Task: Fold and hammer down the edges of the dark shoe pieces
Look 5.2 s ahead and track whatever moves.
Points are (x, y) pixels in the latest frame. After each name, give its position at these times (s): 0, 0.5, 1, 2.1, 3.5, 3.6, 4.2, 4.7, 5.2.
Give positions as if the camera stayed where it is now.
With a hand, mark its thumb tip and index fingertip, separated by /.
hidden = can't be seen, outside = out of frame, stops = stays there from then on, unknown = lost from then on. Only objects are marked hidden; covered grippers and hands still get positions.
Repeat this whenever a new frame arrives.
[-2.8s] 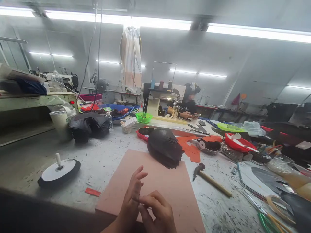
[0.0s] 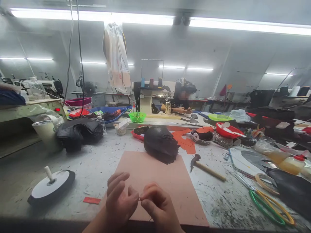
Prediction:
thin black thread: (140, 199) (135, 196) (135, 195) (133, 191) (136, 188) (136, 188) (139, 187) (141, 192) (137, 191)
right hand: (142, 203)/(142, 204) (136, 196)/(136, 201) (138, 193)/(137, 197) (134, 190)/(134, 195) (140, 185)/(133, 191) (140, 186)/(132, 191) (142, 182)/(138, 192) (145, 186)/(141, 188) (137, 189)/(137, 195)

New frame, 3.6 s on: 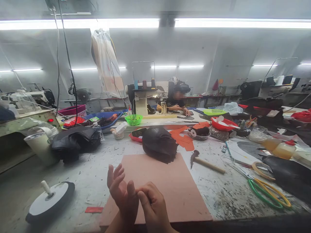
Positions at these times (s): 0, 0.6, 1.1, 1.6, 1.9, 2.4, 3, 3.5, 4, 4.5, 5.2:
thin black thread: (136, 192) (139, 191) (142, 196) (137, 195) (137, 197) (137, 195) (137, 193) (139, 194) (139, 194) (139, 194) (144, 189)
left hand: (131, 178)/(125, 176) (134, 179)/(127, 177) (134, 178)/(128, 176) (131, 177)/(124, 179) (132, 180)/(124, 180) (132, 180)/(125, 181) (131, 176)/(125, 179) (134, 177)/(127, 180) (135, 177)/(128, 179) (135, 177)/(128, 178) (139, 180)/(142, 187)
right hand: (140, 190)/(133, 196) (142, 186)/(139, 196) (145, 190)/(142, 191) (138, 194)/(138, 199) (136, 193)/(140, 195) (137, 195)/(137, 200) (139, 191)/(140, 198) (140, 189)/(142, 197) (140, 189)/(139, 198) (141, 191)/(138, 198) (142, 184)/(145, 196)

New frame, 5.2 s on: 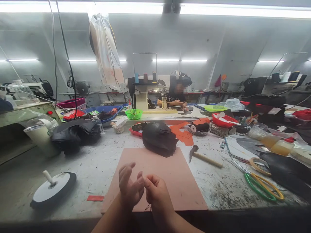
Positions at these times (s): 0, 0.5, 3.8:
thin black thread: (144, 181) (139, 183) (156, 183)
blue thread snips: (224, 144) (224, 144) (211, 137)
left hand: (138, 172)/(141, 179) (137, 165)/(130, 158) (145, 167)/(142, 168)
right hand: (142, 176)/(144, 188) (141, 180)/(138, 181) (208, 138)/(209, 139)

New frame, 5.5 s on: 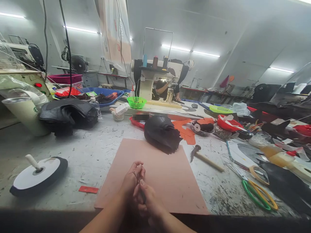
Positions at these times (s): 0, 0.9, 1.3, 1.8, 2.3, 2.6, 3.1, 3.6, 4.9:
left hand: (144, 163)/(141, 165) (132, 174)/(139, 166) outside/(119, 154) outside/(123, 168) outside/(117, 167) outside/(126, 168) (153, 207)/(147, 211) outside/(138, 171) outside/(150, 173)
right hand: (145, 175)/(138, 190) (138, 179)/(133, 170) (147, 200)/(138, 202) outside/(128, 226) (155, 223)/(151, 231) (145, 211)/(146, 221) (151, 208)/(153, 208) (143, 217)/(136, 218) (143, 224)/(137, 232)

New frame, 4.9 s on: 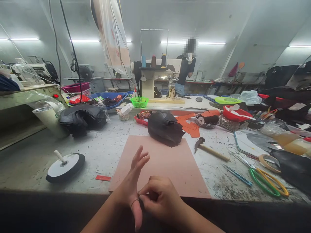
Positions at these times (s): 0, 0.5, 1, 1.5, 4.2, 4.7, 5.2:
curved black shoe piece: hidden hidden hidden hidden hidden (160, 123) (148, 168)
left hand: outside/(148, 158) (140, 232)/(149, 158) (142, 226)/(155, 163) outside/(152, 159) unknown
right hand: (144, 196)/(140, 202) (143, 199)/(140, 207) (143, 208)/(149, 213) (147, 206)/(147, 202) (148, 159)/(146, 154) (159, 127)/(156, 126) (154, 196)/(152, 187)

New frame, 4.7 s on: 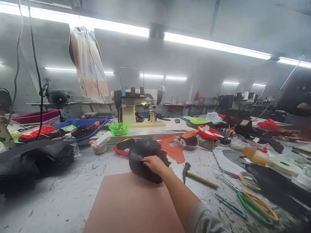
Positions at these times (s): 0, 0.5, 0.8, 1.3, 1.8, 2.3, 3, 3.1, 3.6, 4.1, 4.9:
curved black shoe piece: (146, 157) outside (135, 231) (137, 223) (135, 223) (136, 218) (134, 226) (135, 224) (139, 219) (140, 221) (142, 217)
wooden-handled hammer: (198, 178) (198, 178) (198, 178) (198, 178) (198, 178) (198, 178) (200, 173) (203, 175) (210, 211) (208, 223) (205, 214)
right hand: (145, 162)/(141, 161) outside outside (184, 223)/(179, 226) (195, 222)/(188, 221) (189, 231)/(176, 221) (199, 174)/(193, 166) (199, 174)/(193, 167) (198, 213)/(197, 218) (192, 218)/(194, 223) (191, 209)/(193, 215)

